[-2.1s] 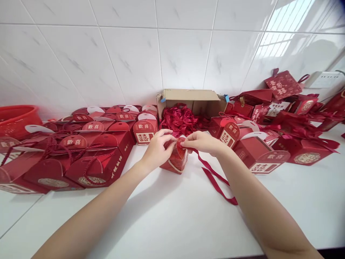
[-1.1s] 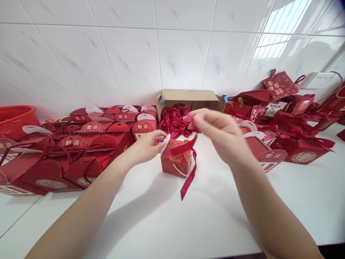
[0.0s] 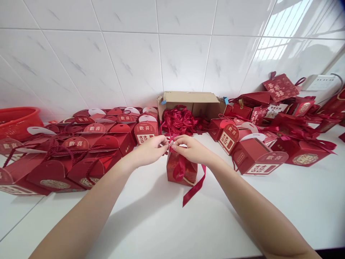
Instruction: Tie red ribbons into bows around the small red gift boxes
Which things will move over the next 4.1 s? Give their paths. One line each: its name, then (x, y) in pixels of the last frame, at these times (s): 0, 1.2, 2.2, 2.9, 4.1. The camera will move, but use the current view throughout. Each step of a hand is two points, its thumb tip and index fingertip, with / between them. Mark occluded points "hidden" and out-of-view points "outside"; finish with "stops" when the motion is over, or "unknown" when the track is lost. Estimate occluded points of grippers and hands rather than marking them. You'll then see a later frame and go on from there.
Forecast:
patterned red gift box with rope handle: (182, 168) (180, 190) stops
red satin ribbon: (186, 164) (181, 172) (179, 168) (178, 166) (177, 179)
left hand: (170, 146)/(167, 150) (165, 180)/(148, 187) (148, 191)/(149, 196) (142, 168)/(142, 163) (138, 115)/(132, 111)
right hand: (172, 146)/(173, 154) (197, 181)/(205, 177) (210, 186)/(208, 190) (217, 164)/(219, 165) (224, 130)/(226, 128)

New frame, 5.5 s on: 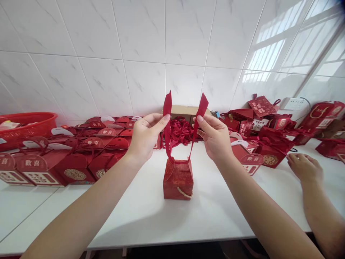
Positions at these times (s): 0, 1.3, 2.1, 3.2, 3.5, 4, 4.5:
red satin ribbon: (178, 160) (179, 161) (179, 160) (178, 153) (178, 169) stops
left hand: (171, 118)/(169, 117) (170, 116)/(167, 116) (181, 120)/(177, 126) (154, 145)/(157, 135) (135, 171)/(146, 168) (170, 168)/(171, 161) (173, 170)/(173, 160)
right hand: (198, 118)/(199, 116) (202, 119)/(203, 117) (192, 120)/(192, 121) (209, 149)/(206, 153) (224, 178)/(223, 187) (186, 180)/(183, 157) (185, 179)/(181, 163)

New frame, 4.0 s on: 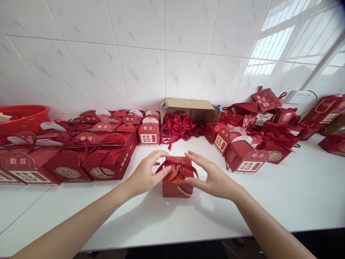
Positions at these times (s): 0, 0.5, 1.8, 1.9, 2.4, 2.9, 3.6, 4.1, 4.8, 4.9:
red satin ribbon: (178, 167) (179, 167) (178, 167) (179, 167) (184, 168) (187, 159) (178, 163) (175, 161) (179, 159) (178, 159)
left hand: (170, 167)/(171, 159) (173, 168)/(173, 158) (173, 165)/(159, 169) (169, 161)/(155, 169) (169, 159)/(163, 156) (176, 156)/(174, 151) (171, 161)/(165, 163) (175, 157)/(166, 169) (176, 159)/(172, 161) (176, 159)/(172, 162)
right hand: (188, 180)/(184, 155) (186, 179)/(182, 160) (191, 167)/(205, 179) (192, 167)/(206, 178) (201, 164)/(207, 177) (196, 160)/(194, 165) (183, 162)/(177, 166) (180, 165)/(171, 164) (180, 158)/(183, 159) (180, 158)/(187, 157)

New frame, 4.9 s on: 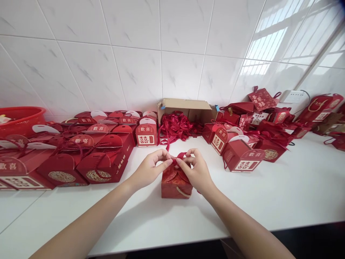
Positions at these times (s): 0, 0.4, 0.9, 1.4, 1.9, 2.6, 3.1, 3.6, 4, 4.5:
patterned red gift box with rope handle: (176, 181) (176, 182) (176, 182) (173, 184) (174, 190) (176, 191) (175, 189) stops
red satin ribbon: (176, 160) (175, 162) (175, 162) (175, 163) (176, 174) stops
left hand: (174, 160)/(170, 163) (174, 163)/(169, 162) (172, 162)/(170, 164) (176, 169)/(175, 166) (174, 170)/(175, 171) (173, 171)/(177, 173) (166, 169)/(171, 170) (176, 169)/(171, 177) (176, 167)/(168, 169) (178, 171)/(174, 170)
right hand: (178, 158)/(185, 158) (178, 163)/(173, 162) (177, 165)/(174, 171) (176, 163)/(173, 168) (187, 177)/(185, 172) (191, 175)/(173, 176) (188, 179)/(170, 183) (187, 176)/(170, 182) (188, 174)/(171, 179) (182, 168)/(186, 172)

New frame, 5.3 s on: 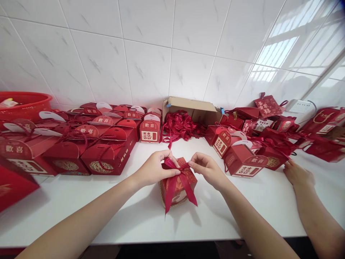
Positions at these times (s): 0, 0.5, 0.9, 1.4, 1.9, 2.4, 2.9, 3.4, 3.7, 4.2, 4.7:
red satin ribbon: (178, 173) (179, 171) (178, 171) (178, 170) (176, 171) (175, 174) (177, 172) (177, 172) (177, 171) (174, 173) (171, 174)
left hand: (181, 172)/(175, 168) (182, 167)/(174, 169) (181, 171)/(170, 170) (178, 167)/(172, 165) (175, 156)/(173, 168) (175, 160)/(167, 167) (179, 169)/(172, 169) (180, 172)/(172, 173) (179, 170)/(169, 171) (156, 139)/(167, 152) (150, 137)/(159, 151)
right hand: (188, 162)/(194, 167) (184, 161)/(188, 168) (187, 159)/(197, 167) (188, 158)/(186, 157) (177, 169)/(176, 169) (177, 173)/(178, 177) (187, 168)/(193, 172) (187, 166)/(196, 171) (188, 164)/(195, 170) (196, 153)/(190, 157) (172, 173)/(171, 173)

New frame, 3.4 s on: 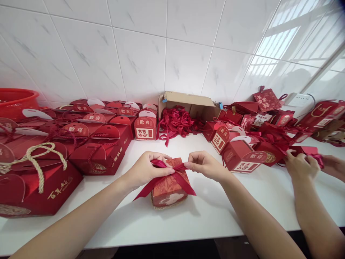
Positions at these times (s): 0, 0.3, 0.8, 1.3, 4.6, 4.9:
patterned red gift box with rope handle: (170, 185) (170, 185) (169, 185) (168, 187) (302, 178) (302, 178)
red satin ribbon: (172, 171) (172, 171) (170, 172) (167, 173) (318, 174) (318, 174)
small red gift box with double-happiness label: (242, 155) (242, 155) (242, 155) (242, 155) (162, 158) (163, 157)
left hand: (176, 171)/(168, 172) (175, 170)/(165, 170) (150, 138)/(162, 150) (143, 135)/(154, 149) (150, 143)/(152, 144) (150, 143)/(153, 144)
right hand: (183, 165)/(193, 169) (184, 163)/(192, 168) (193, 151)/(187, 155) (167, 172)/(167, 172) unknown

